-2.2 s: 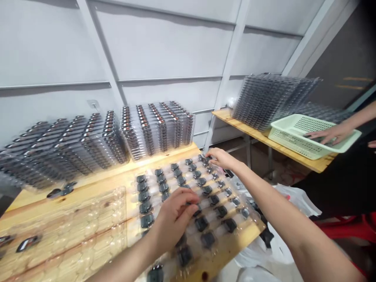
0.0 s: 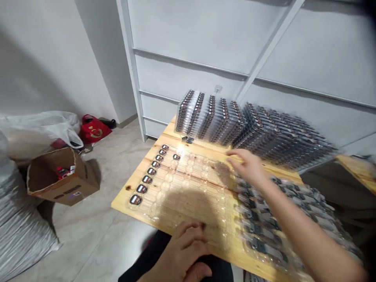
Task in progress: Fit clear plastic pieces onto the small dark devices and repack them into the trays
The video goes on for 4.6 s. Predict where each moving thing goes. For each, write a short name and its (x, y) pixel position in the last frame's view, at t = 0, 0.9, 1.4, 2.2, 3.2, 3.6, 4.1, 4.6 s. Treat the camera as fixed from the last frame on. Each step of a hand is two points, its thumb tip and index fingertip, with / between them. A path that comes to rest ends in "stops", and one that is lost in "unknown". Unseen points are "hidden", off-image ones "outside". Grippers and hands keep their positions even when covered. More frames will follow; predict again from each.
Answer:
small dark device with white label: (176, 157) (176, 157) (169, 164) (169, 173) (180, 172) (185, 182) (187, 190) (187, 192)
tinted plastic cover with clear tab: (189, 142) (189, 142) (189, 142) (189, 141) (193, 152) (188, 181) (189, 188) (189, 190)
left hand: (213, 274)/(214, 256) (164, 237)/(169, 228) (161, 169)/(165, 162) (163, 172)/(165, 169) (175, 172)/(176, 169) (180, 182)/(184, 178) (182, 190)/(185, 184) (182, 193)/(187, 187)
right hand: (230, 158)/(227, 155) (176, 158)/(174, 155) (173, 166)/(168, 152) (189, 143)/(187, 141) (189, 155)/(190, 151) (188, 186)/(182, 179) (189, 194)/(184, 185) (188, 196)/(183, 187)

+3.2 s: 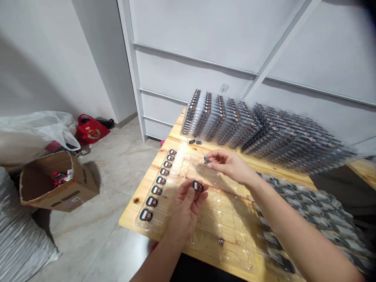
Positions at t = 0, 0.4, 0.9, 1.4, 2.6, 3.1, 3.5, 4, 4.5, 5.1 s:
small dark device with white label: (198, 186) (207, 203) (212, 215) (212, 218) (214, 223) (212, 223) (220, 227) (352, 256) outside outside
tinted plastic cover with clear tab: (207, 160) (208, 199) (212, 209) (213, 212) (215, 217) (213, 217) (219, 222) (339, 249) outside outside
left hand: (194, 188)/(193, 182) (204, 202)/(206, 195) (209, 215)/(209, 204) (211, 219)/(212, 209) (212, 226)/(209, 212) (210, 226)/(209, 213) (217, 228)/(215, 218) (337, 276)/(326, 262) outside outside
right hand: (206, 166)/(204, 159) (211, 205)/(204, 197) (216, 217)/(207, 205) (215, 220)/(207, 207) (219, 226)/(212, 214) (216, 226)/(209, 213) (223, 227)/(213, 221) (357, 264)/(339, 244) outside outside/(374, 233)

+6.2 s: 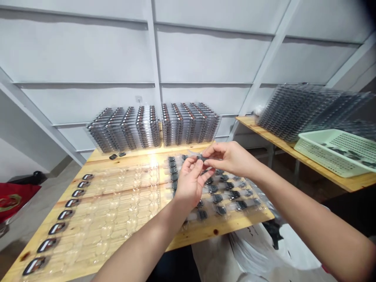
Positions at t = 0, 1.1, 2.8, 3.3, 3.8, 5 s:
small dark device with white label: (201, 158) (165, 168) (229, 155) (229, 156) (225, 156) hidden
tinted plastic cover with clear tab: (201, 157) (165, 167) (229, 155) (229, 156) (225, 155) hidden
left hand: (202, 159)/(197, 159) (164, 173)/(160, 169) (234, 173)/(234, 165) (238, 171)/(236, 167) (223, 189)/(221, 180) unknown
right hand: (206, 163)/(204, 159) (168, 174)/(170, 168) (231, 161)/(232, 163) (232, 161)/(231, 163) (231, 158)/(230, 160) (85, 180)/(85, 178)

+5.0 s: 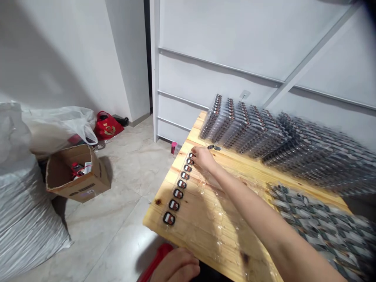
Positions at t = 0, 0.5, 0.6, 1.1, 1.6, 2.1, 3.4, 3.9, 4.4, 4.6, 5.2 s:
small dark device with white label: (193, 150) (193, 151) (193, 150) (197, 149) (207, 184) (211, 190) (229, 196) (241, 211) (246, 216) (245, 216) (258, 229)
tinted plastic cover with clear tab: (211, 146) (211, 146) (211, 146) (211, 146) (211, 146) (212, 147) (238, 156) (234, 204) (237, 206) (237, 206) (243, 216)
right hand: (195, 157)/(193, 154) (195, 156)/(194, 156) (195, 156)/(194, 156) (197, 154)/(193, 147) (211, 188)/(201, 175) (219, 149)/(216, 147) (244, 165)/(242, 159) (252, 218)/(245, 211) (257, 226)/(249, 217) (257, 225)/(249, 218) (272, 238)/(262, 231)

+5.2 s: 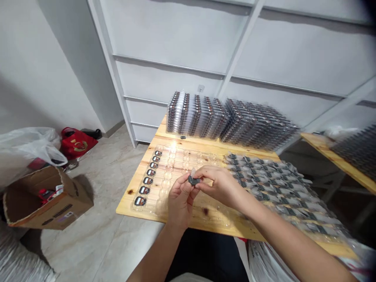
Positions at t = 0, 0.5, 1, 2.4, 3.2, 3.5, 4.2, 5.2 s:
small dark device with white label: (193, 181) (288, 194) (317, 185) (321, 187) hidden hidden hidden hidden
small dark device with white label: (158, 153) (158, 153) (158, 153) (158, 153) (158, 153) (158, 153) (157, 150) (158, 167)
tinted plastic cover with clear tab: (193, 180) (302, 195) (324, 184) (330, 186) hidden hidden hidden hidden
left hand: (192, 182)/(190, 175) (284, 202)/(277, 194) (329, 205)/(335, 205) (342, 206)/(326, 195) (217, 254)/(211, 235) (181, 241)/(178, 226) (169, 235)/(170, 222) (153, 167)/(154, 161)
right hand: (200, 183)/(193, 180) (298, 199)/(292, 192) (323, 189)/(315, 184) (316, 187)/(308, 186) (182, 153)/(180, 152) (160, 152)/(157, 150) (158, 154)/(156, 152) (161, 168)/(151, 158)

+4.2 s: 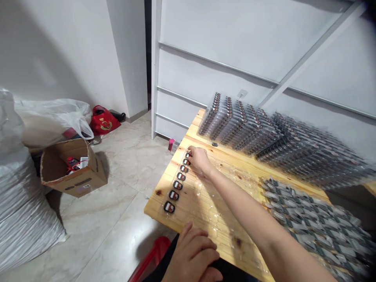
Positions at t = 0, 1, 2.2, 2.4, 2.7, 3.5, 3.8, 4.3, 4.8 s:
small dark device with white label: (189, 151) (203, 178) (215, 180) (217, 183) (228, 196) (275, 216) (275, 219) (266, 217) (267, 218)
tinted plastic cover with clear tab: (214, 144) (214, 144) (220, 145) (225, 173) (227, 194) (273, 214) (273, 217) (265, 214) (265, 214)
left hand: (225, 280)/(219, 257) (202, 179)/(201, 170) (214, 181)/(211, 174) (217, 184)/(213, 176) (231, 199)/(224, 188) (282, 220)/(275, 208) (281, 224)/(272, 210) (273, 221)/(265, 207) (271, 221)/(263, 207)
right hand: (191, 157)/(189, 154) (209, 181)/(198, 167) (222, 152)/(221, 148) (230, 179)/(226, 170) (233, 199)/(229, 192) (287, 224)/(278, 212) (288, 228)/(278, 215) (279, 225)/(271, 215) (280, 226)/(272, 216)

